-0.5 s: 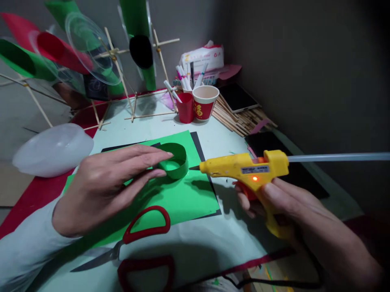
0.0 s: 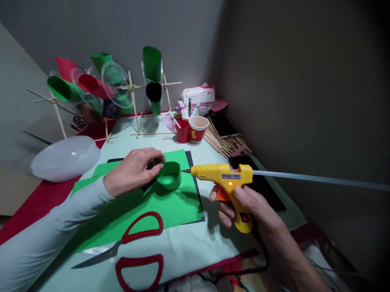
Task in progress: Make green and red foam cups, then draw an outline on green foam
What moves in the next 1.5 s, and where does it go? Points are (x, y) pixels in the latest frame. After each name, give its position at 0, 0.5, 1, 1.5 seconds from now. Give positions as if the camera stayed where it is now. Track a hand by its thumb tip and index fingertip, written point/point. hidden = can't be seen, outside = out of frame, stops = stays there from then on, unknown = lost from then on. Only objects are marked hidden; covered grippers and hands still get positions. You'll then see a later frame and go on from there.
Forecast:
yellow hot glue gun: (230, 178) (214, 123) (155, 81) (160, 95)
green foam cup with square base: (169, 175) (125, 148) (69, 124) (102, 130)
left hand: (165, 165)/(164, 165) (96, 134)/(99, 135) (1, 118)/(2, 119) (48, 107)/(63, 121)
right hand: (233, 184)/(214, 195) (194, 139)/(193, 138) (120, 100)/(143, 108) (133, 113)/(152, 117)

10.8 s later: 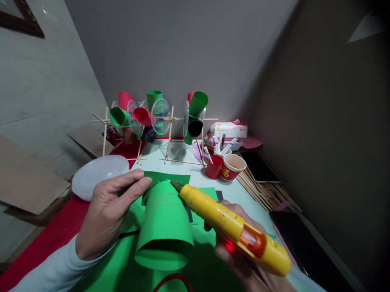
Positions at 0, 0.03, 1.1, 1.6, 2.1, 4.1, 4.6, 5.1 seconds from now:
yellow hot glue gun: (230, 229) (230, 229) hidden hidden (229, 221) (224, 199) (223, 203) (240, 188)
green foam cup with square base: (165, 221) (165, 221) (168, 216) (165, 215) (162, 213) (162, 208) (157, 205) (205, 231)
left hand: (153, 180)/(150, 187) (153, 180)/(149, 187) (149, 182)/(147, 179) (147, 180)/(144, 177) (147, 182)/(143, 175) unknown

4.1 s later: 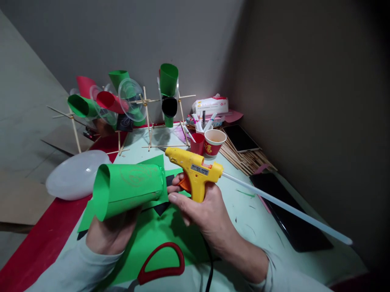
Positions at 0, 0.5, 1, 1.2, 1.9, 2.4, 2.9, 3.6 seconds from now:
yellow hot glue gun: (196, 169) (196, 173) (211, 156) (203, 160) (199, 166) (209, 192) (196, 204) (194, 198)
green foam cup with square base: (131, 188) (133, 188) (180, 201) (170, 210) (160, 226) (139, 210) (130, 213) (134, 205)
right hand: (163, 197)/(175, 183) (162, 201)/(174, 186) (185, 175)/(192, 171) (180, 180)/(187, 176) (180, 183)/(180, 183) (185, 215)/(188, 201) (177, 222)/(185, 211) (179, 212)/(189, 210)

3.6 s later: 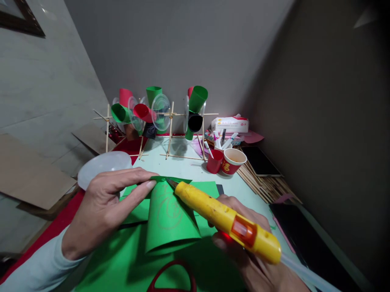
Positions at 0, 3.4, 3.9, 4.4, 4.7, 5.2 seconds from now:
yellow hot glue gun: (224, 220) (232, 205) (222, 213) (220, 202) (227, 180) (221, 195)
green foam cup with square base: (169, 216) hidden hidden hidden (131, 165) (132, 175)
right hand: (210, 232)/(216, 231) (220, 224)/(214, 201) (206, 227)/(201, 223) (212, 214)/(203, 221) (228, 178)/(207, 192) (210, 201)/(213, 205)

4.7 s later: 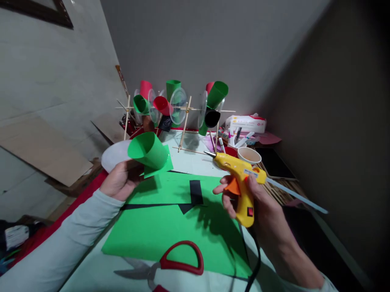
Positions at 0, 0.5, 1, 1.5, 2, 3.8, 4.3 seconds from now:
yellow hot glue gun: (244, 174) (233, 190) (238, 196) (234, 196) (222, 184) stops
green foam cup with square base: (149, 152) (148, 162) (160, 176) (158, 181) (164, 210) hidden hidden
left hand: (145, 150)/(149, 152) (143, 160)/(148, 161) (150, 167)/(153, 168) (152, 172)/(150, 173) (167, 195)/(163, 186) (161, 192)/(167, 196) (158, 198)/(165, 201)
right hand: (245, 172)/(222, 183) (221, 194)/(224, 199) (228, 193)/(229, 205) (238, 199)/(261, 220) (186, 197)/(182, 204) unknown

